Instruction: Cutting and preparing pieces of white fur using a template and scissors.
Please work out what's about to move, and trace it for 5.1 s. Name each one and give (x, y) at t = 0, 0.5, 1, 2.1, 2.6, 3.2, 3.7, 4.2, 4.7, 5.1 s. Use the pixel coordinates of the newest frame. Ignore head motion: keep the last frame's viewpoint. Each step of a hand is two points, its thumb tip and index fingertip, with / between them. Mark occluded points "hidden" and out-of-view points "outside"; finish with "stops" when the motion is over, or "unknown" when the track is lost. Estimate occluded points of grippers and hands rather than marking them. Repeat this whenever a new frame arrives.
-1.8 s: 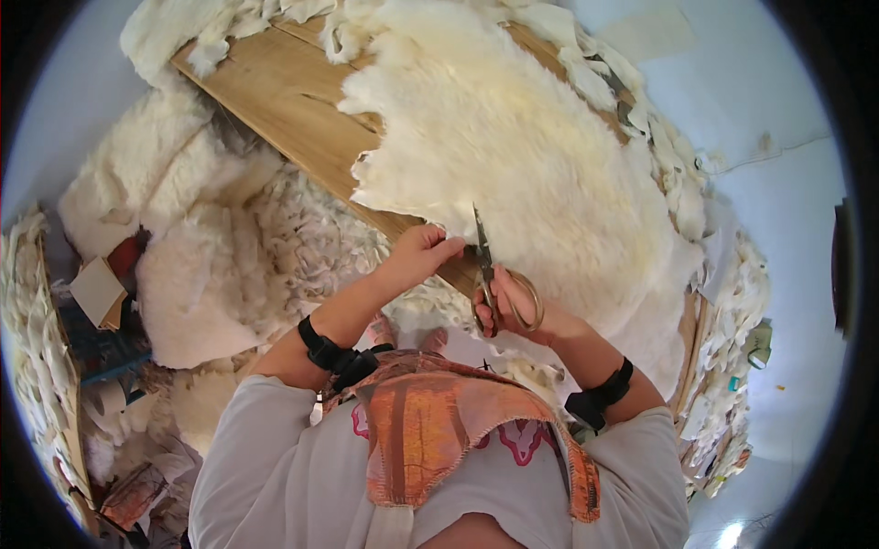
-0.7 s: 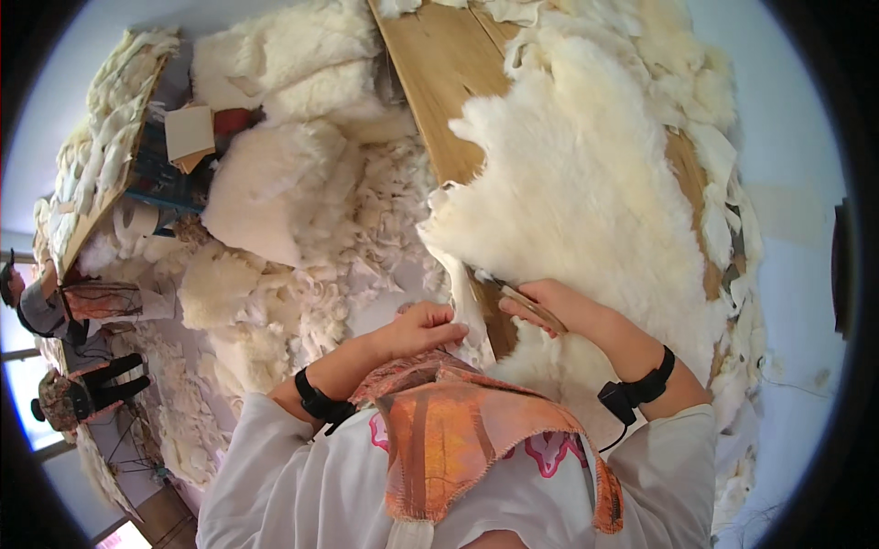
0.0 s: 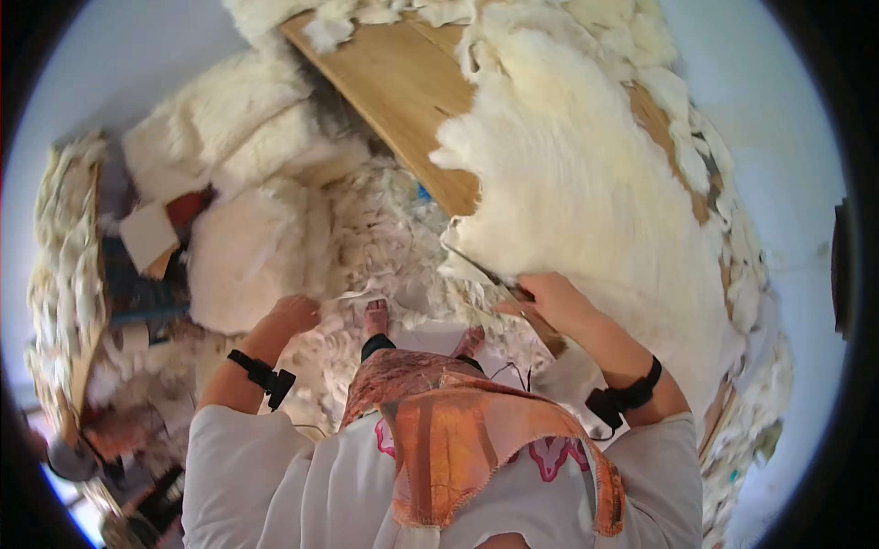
large white fur pelt: (584, 199) (589, 212) (579, 225) (586, 245) stops
metal scissors: (501, 283) (456, 349) (443, 309) (466, 364) (598, 469) (619, 517) (673, 511) (671, 514) stops
clear drinking bottle: hidden hidden hidden hidden (725, 475) (725, 475) (725, 475) (725, 475) (724, 471) (688, 495)
teal bottle lid: (734, 477) (734, 477) (734, 477) (734, 477) (734, 477) (734, 477) (734, 477) (734, 477) (733, 472) (700, 499)
left hand: (325, 314)/(320, 310) (458, 252)/(442, 250) (452, 274)/(432, 267) (362, 269)/(367, 260) (520, 407)/(523, 405) (637, 437)/(654, 434) (635, 421)/(648, 416) (642, 415)/(643, 410) (641, 417)/(642, 412) (680, 491)/(700, 466)
right hand: (498, 312)/(526, 303) (446, 362)/(447, 372) (436, 315)/(420, 333) (439, 367)/(452, 371) (574, 454)/(569, 453) (607, 514)/(607, 515) (659, 503)/(661, 500) (707, 483)/(710, 484) (727, 457)/(727, 463) (676, 496)/(698, 481)

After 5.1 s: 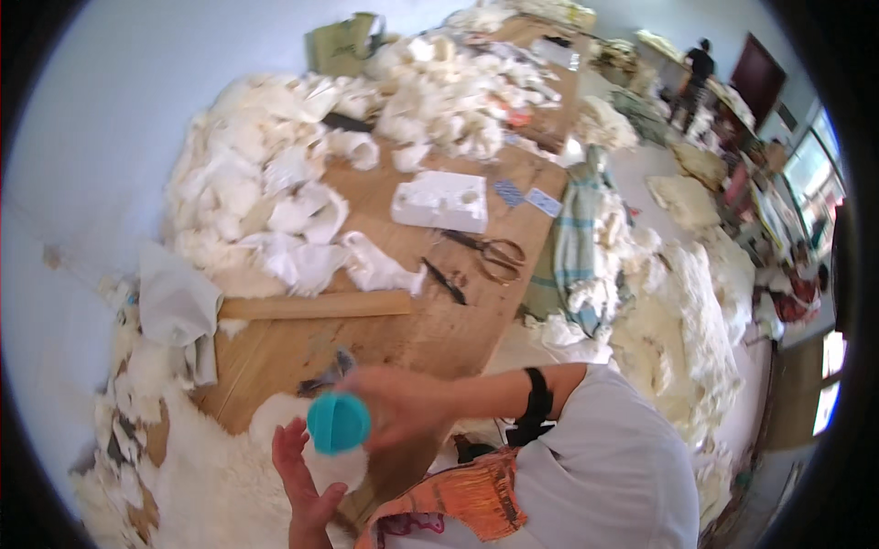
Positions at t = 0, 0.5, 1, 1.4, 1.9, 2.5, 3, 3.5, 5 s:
clear drinking bottle: (357, 419) (462, 505) hidden hidden hidden hidden hidden hidden hidden
teal bottle lid: (338, 421) (372, 530) (425, 507) (431, 498) (425, 497) (429, 483) hidden hidden hidden
left hand: (344, 479)/(296, 435) (397, 521)/(351, 464) (415, 503)/(420, 475) (419, 494)/(421, 467) (417, 494)/(416, 464) (414, 488)/(417, 457) (412, 484)/(420, 455) (412, 480)/(418, 452) unknown
right hand: (373, 440)/(333, 385) (451, 510)/(462, 471) unknown

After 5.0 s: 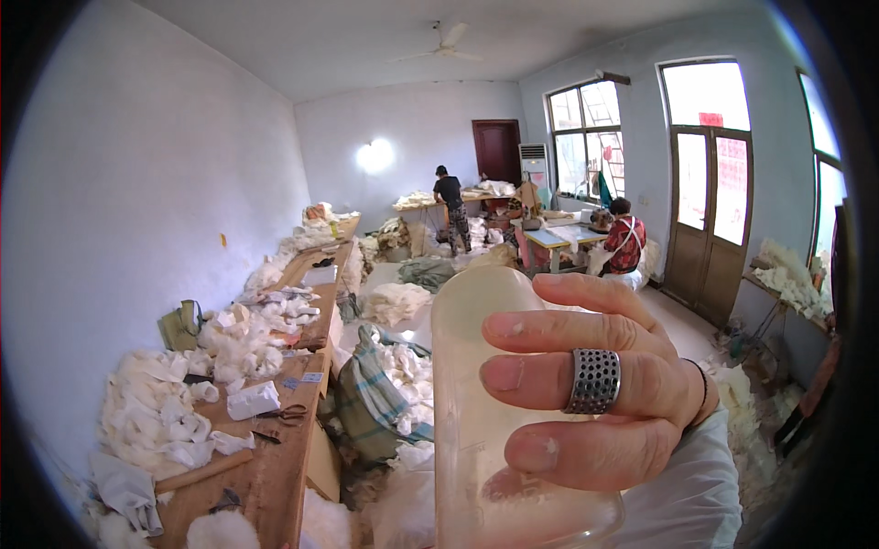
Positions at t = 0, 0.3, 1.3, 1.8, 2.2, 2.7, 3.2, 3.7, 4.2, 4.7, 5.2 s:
clear drinking bottle: (515, 412) (510, 405) (421, 477) outside outside (254, 515) (213, 438) (206, 401) (200, 390) stops
teal bottle lid: hidden hidden (308, 542) (269, 533) (217, 535) (205, 497) (200, 411) (194, 380) (186, 375) stops
right hand: (484, 468)/(516, 442) (479, 469)/(509, 444) (407, 480)/(389, 452) outside/(302, 516) outside/(250, 541) (256, 517)/(224, 507) (213, 437)/(202, 419) (198, 402)/(203, 388) (202, 380)/(204, 370) (228, 500)/(216, 496) outside

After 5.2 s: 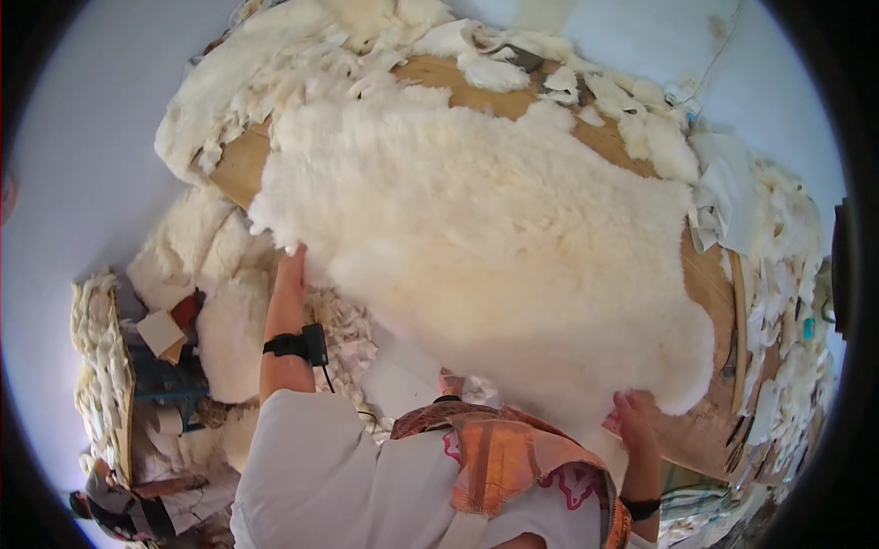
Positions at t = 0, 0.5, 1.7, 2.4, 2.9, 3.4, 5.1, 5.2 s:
large white fur pelt: (481, 247) (502, 294) (512, 262) (561, 279) (594, 278) (606, 280) (701, 325) (701, 325)
smooth white hide: (626, 536) (626, 536) (626, 536) (626, 536) (626, 536) (626, 536) (573, 480) (574, 482)
left hand: (308, 244)/(307, 250) (240, 233)/(270, 203) (311, 131)/(321, 125) (441, 192)/(446, 160) (604, 372)/(636, 364) (609, 366)/(637, 359) (658, 426)/(682, 422) (658, 426)/(681, 423)
right hand: (617, 397)/(610, 399) (669, 387)/(662, 376) (641, 363)/(666, 355) (650, 450)/(655, 448) (621, 411)/(626, 415) (599, 428)/(600, 429) (532, 524)/(524, 532) (534, 527)/(529, 527)

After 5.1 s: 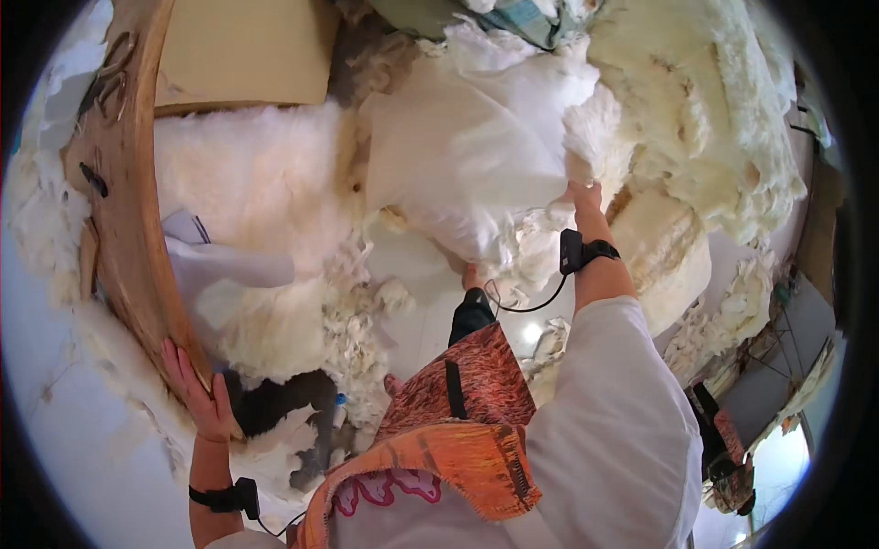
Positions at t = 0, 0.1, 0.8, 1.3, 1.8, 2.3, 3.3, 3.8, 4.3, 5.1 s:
large white fur pelt: (130, 377) (130, 377) (130, 377) (130, 377) (130, 377) (130, 377) (225, 446) (255, 456) (254, 444) (262, 432)
smooth white hide: (474, 144) (476, 143) (575, 136) (523, 179) (533, 193) (543, 196) (359, 433) hidden hidden hidden
left hand: (213, 376)/(179, 348) (213, 377)/(181, 349) (217, 364)/(187, 332) (211, 358)/(181, 326) (206, 354)/(176, 324) (209, 355)/(179, 326) (246, 471)/(226, 463) (295, 490)/(286, 494) (273, 490)/(277, 493) (264, 482)/(261, 484)
right hand: (567, 179)/(587, 177) (572, 177)/(575, 175) (758, 250)/(745, 220) (660, 308)/(650, 302) (658, 336)/(647, 332) (687, 293)/(685, 284) (317, 414)/(297, 405) (234, 420)/(208, 414) (157, 345)/(141, 326) (157, 338)/(137, 316)

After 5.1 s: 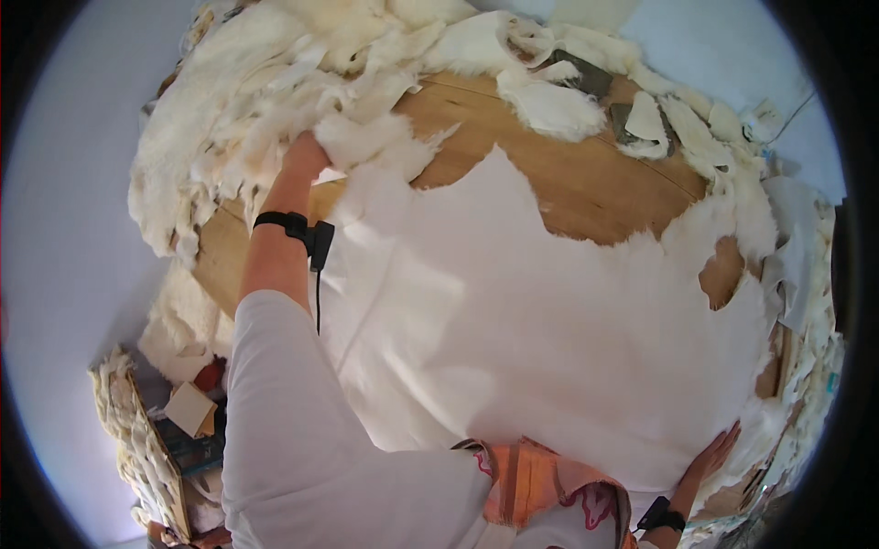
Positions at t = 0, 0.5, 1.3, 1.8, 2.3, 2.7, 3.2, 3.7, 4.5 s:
large white fur pelt: (529, 323) (529, 323) (529, 323) (529, 323) (506, 320) (554, 302) (545, 310) (529, 343) (507, 348)
fluffy cream fur scrap: (350, 124) (359, 78) (292, 139) stops
small white fur scrap: (401, 158) (401, 158) (374, 125) (367, 136) (367, 136) (367, 136) (367, 136) (367, 136) hidden
left hand: (326, 157)/(313, 138) (371, 123)/(367, 97) (395, 159)/(386, 157) (274, 303)/(257, 291) (308, 316)/(328, 315) (343, 354)/(355, 367) (280, 372)/(288, 376) (367, 302)/(392, 282) (370, 310)/(396, 295)

